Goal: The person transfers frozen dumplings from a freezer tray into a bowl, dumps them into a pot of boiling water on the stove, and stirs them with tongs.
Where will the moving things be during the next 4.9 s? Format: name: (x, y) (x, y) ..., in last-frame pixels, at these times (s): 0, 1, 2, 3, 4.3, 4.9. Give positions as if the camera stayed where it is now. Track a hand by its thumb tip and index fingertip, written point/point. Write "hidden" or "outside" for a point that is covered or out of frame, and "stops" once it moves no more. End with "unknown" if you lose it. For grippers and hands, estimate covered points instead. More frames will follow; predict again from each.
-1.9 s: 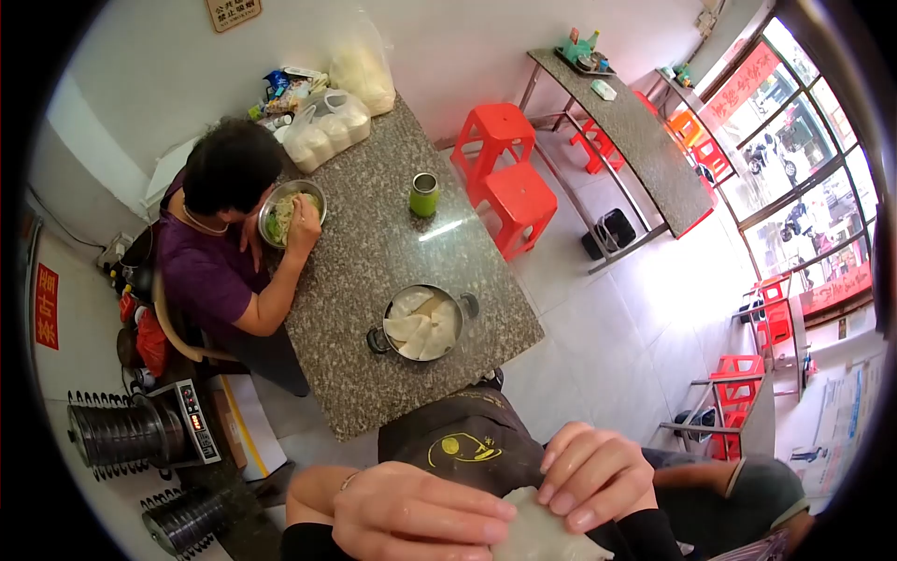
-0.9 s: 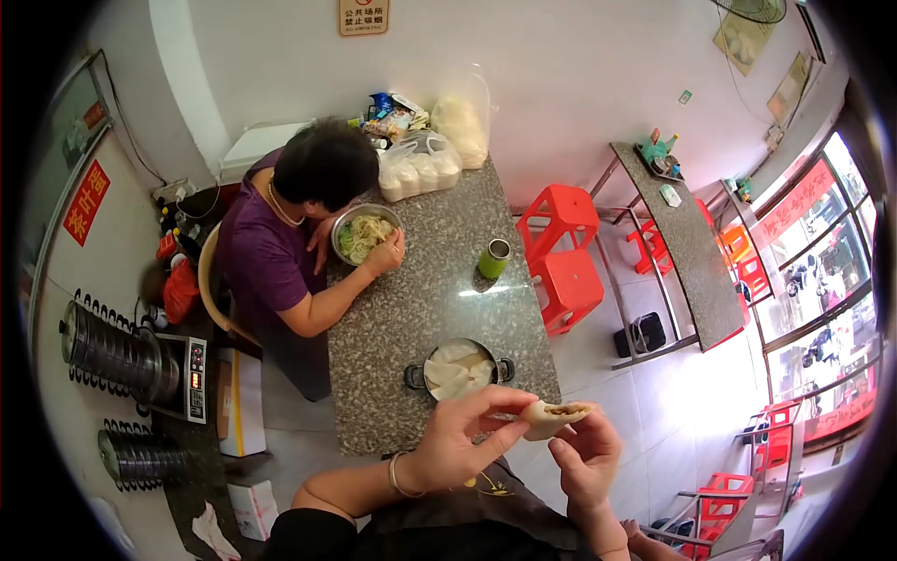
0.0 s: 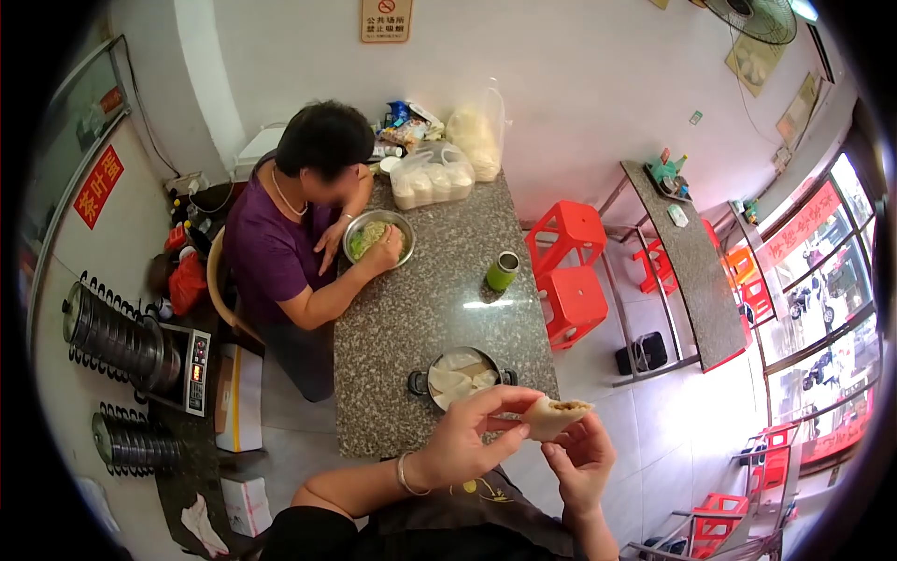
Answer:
half-eaten white dumpling: (555, 417) (551, 415) (548, 421) (557, 422) (591, 469) (611, 539)
left hand: (524, 431)/(537, 395) (523, 426)/(534, 393) (516, 429)/(531, 398) (533, 431)/(542, 401) (560, 470)/(577, 446) (587, 545)/(599, 526)
right hand: (543, 447)/(569, 407) (547, 443)/(569, 408) (541, 452)/(563, 416) (555, 448)/(573, 416) (584, 486)/(615, 455) (623, 550)/(646, 532)

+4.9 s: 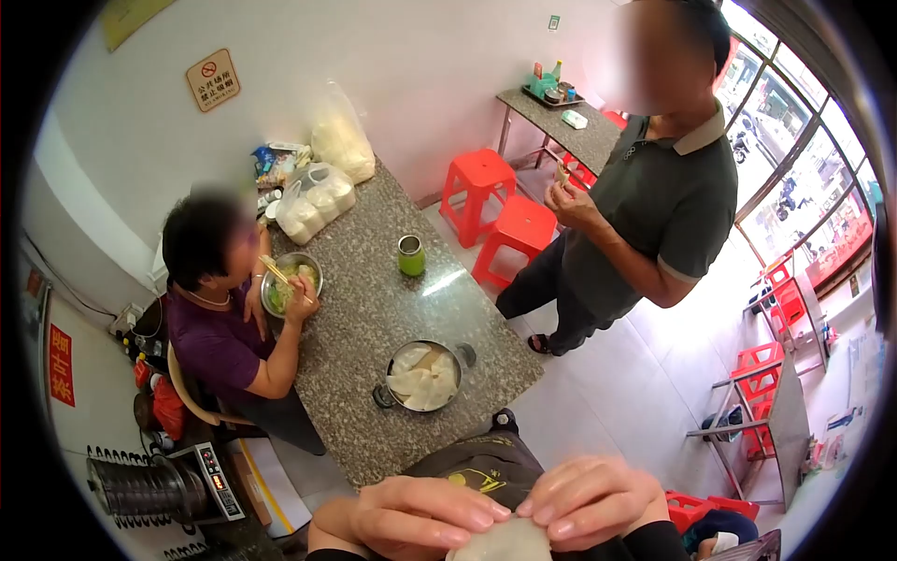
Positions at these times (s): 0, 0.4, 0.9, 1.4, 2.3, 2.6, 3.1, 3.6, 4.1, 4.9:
half-eaten white dumpling: (505, 543) (530, 525) (541, 501) (520, 416) (524, 417) (524, 410) (520, 400) (524, 398) (518, 400) (524, 406)
left hand: (480, 551)/(466, 536) outside/(472, 550) (479, 511)/(493, 495) (493, 423)/(492, 395) (490, 428)/(500, 399) (491, 421)/(504, 391) (492, 410)/(497, 382) (492, 408)/(499, 378) (485, 407)/(493, 381) (495, 418)/(505, 391)
right hand: (541, 547)/(553, 528) (575, 532)/(572, 519) (558, 492)/(560, 468) (565, 434)/(552, 407) (568, 442)/(551, 412) (564, 435)/(547, 404) (561, 425)/(544, 395) (563, 425)/(546, 392) (560, 427)/(543, 396) (562, 430)/(547, 400)

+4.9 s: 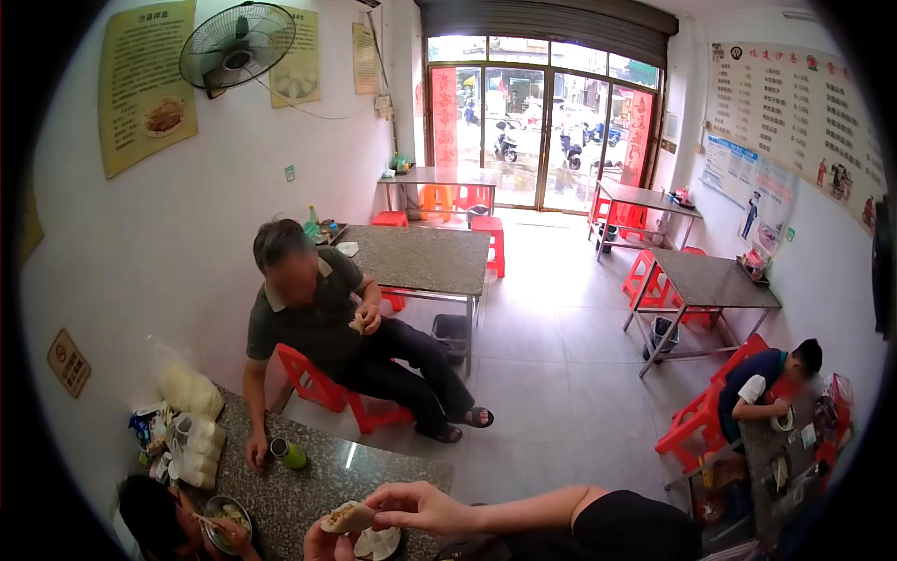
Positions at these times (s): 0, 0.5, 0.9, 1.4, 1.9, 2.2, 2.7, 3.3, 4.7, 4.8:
half-eaten white dumpling: (348, 518) (348, 517) (348, 515) (347, 517) (347, 517) (348, 516) (351, 514) (410, 543) hidden hidden
left hand: (338, 532)/(332, 515) (338, 531)/(331, 515) (337, 531)/(331, 514) (336, 530)/(328, 516) (337, 531)/(329, 516) (338, 530)/(331, 514) (341, 529)/(330, 512) outside unknown
right hand: (382, 518)/(362, 506) (384, 518)/(365, 508) (381, 516)/(361, 506) (382, 517)/(362, 507) (380, 517)/(360, 506) (380, 515)/(359, 504) (380, 511)/(362, 499) (432, 539)/(418, 530) unknown

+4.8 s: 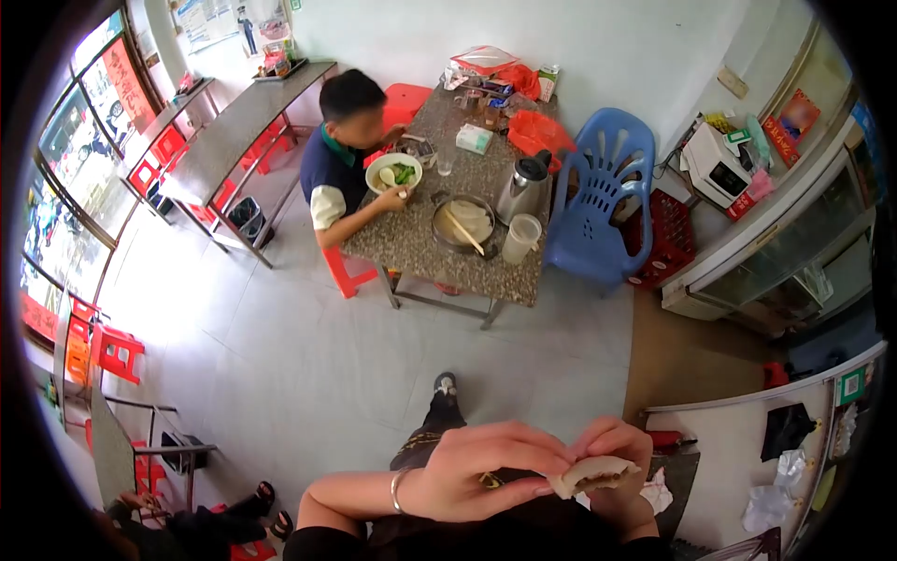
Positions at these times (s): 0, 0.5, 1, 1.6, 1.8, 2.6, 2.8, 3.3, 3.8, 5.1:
half-eaten white dumpling: (593, 475) (556, 207) (470, 129) (314, 105) (292, 113) (311, 89) (314, 83) (313, 85) (311, 87) (306, 87)
left hand: (543, 481)/(558, 462) (525, 207)/(532, 186) (468, 135)/(470, 119) (315, 106)/(318, 105) (290, 113)/(291, 111) (311, 86)/(315, 93) (315, 81)/(318, 88) (315, 82)/(315, 89) stops
right hand: (584, 476)/(580, 452) (559, 224)/(557, 213) (486, 139)/(478, 124) (410, 114)/(414, 95) (418, 126)/(422, 107) (430, 126)/(431, 110) (430, 126)/(426, 110) (424, 126)/(418, 112) (409, 132)/(402, 118) (407, 130)/(401, 118)

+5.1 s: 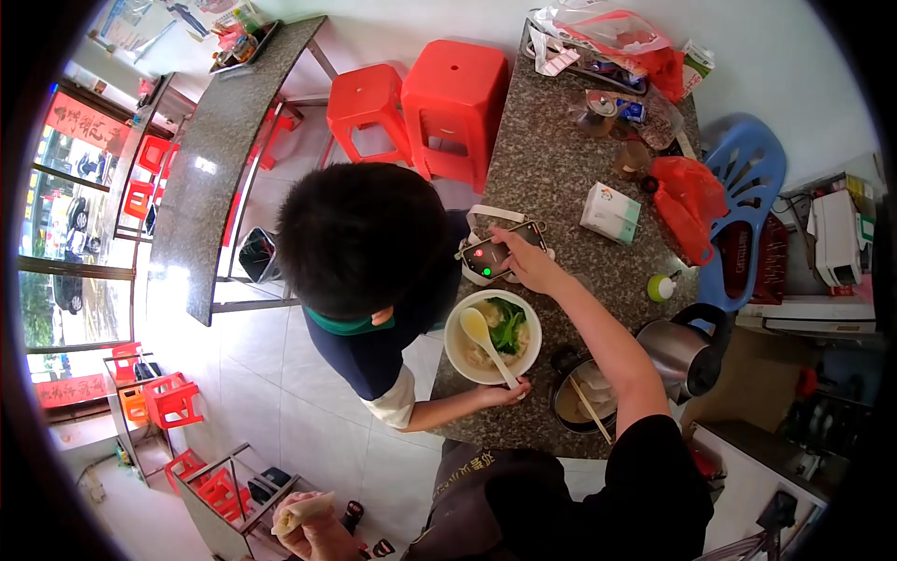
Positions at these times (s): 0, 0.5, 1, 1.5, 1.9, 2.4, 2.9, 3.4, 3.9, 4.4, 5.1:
half-eaten white dumpling: (303, 512) (301, 505) (297, 504) (296, 504) (296, 504) (295, 504) (293, 516) (246, 539) (168, 531) (76, 409) (85, 129)
left hand: (310, 521)/(321, 507) (310, 516)/(315, 501) (304, 511)/(310, 498) (302, 510)/(307, 500) (301, 511)/(308, 502) (299, 509)/(307, 501) (295, 523)/(299, 511) (248, 545)/(235, 529) (171, 535)/(162, 522) (79, 418)/(74, 398) (84, 134)/(93, 117)
right hand: (512, 263)/(496, 229) (506, 269)/(492, 236) (507, 258)/(495, 226) (499, 254)/(482, 224) (498, 253)/(481, 223) (500, 258)/(483, 236) (558, 285)/(579, 247) (437, 460)/(466, 433) (212, 498)/(190, 474) (171, 355)/(166, 327) (194, 157)/(208, 137)

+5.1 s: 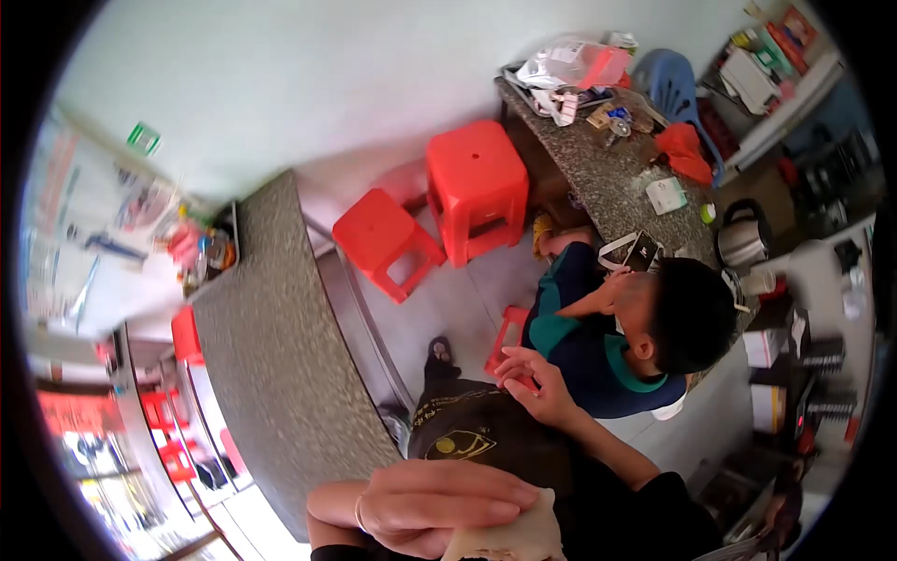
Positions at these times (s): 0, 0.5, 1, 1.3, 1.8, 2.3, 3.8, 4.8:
half-eaten white dumpling: (510, 536) (511, 145) (669, 93) (679, 72) (647, 51) (643, 50) (668, 87) outside
smartphone with white strap: (642, 254) (642, 254) (642, 254) (642, 254) (642, 254) (639, 260) (621, 244) (621, 244)
left hand: (491, 546)/(509, 504) (459, 133)/(485, 137) (645, 60)/(653, 72) (660, 43)/(671, 55) (646, 44)/(649, 57) (643, 43)/(641, 48) (664, 85)/(678, 94) outside
right hand: (510, 385)/(507, 353) (509, 262)/(518, 238) (589, 200)/(602, 190) (613, 211)/(626, 210) (638, 239)/(648, 248) (655, 270)/(665, 284) (566, 263)/(581, 274) (428, 536)/(424, 541)

